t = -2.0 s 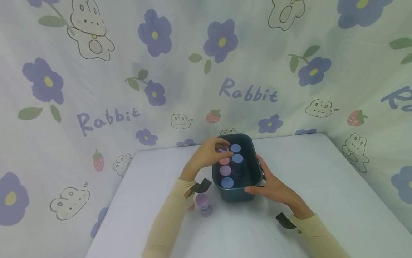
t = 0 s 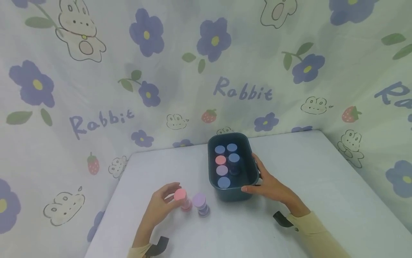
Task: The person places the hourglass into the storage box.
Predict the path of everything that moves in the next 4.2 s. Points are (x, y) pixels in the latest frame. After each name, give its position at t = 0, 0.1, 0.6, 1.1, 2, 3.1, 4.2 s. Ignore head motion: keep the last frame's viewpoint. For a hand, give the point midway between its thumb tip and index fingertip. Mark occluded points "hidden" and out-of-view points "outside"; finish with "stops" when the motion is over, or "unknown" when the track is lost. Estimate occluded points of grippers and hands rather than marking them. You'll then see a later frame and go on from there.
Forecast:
pink hourglass: (183, 201) (184, 200) (184, 199) (184, 190) (194, 167) (225, 159) (236, 168)
left hand: (174, 193) (174, 194) (175, 193) (175, 186) (185, 161) (219, 152) (232, 162)

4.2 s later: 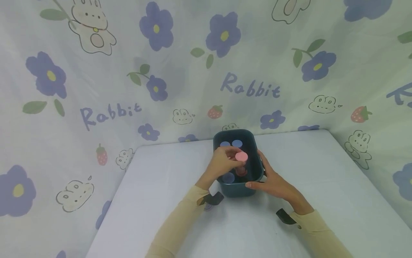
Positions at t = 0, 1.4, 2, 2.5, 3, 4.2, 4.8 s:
left hand: (237, 158) (236, 165) (235, 167) (233, 163) (205, 156) (195, 193) (197, 196)

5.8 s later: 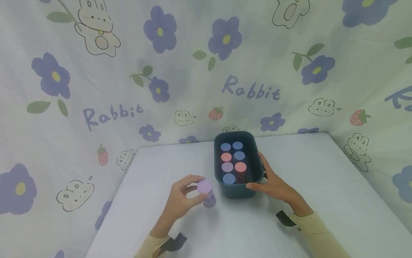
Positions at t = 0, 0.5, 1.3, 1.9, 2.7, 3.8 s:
purple hourglass: (207, 193) (212, 182) (231, 163) (242, 165) (244, 175) hidden
left hand: (199, 188) (205, 175) (223, 156) (236, 159) (239, 174) unknown

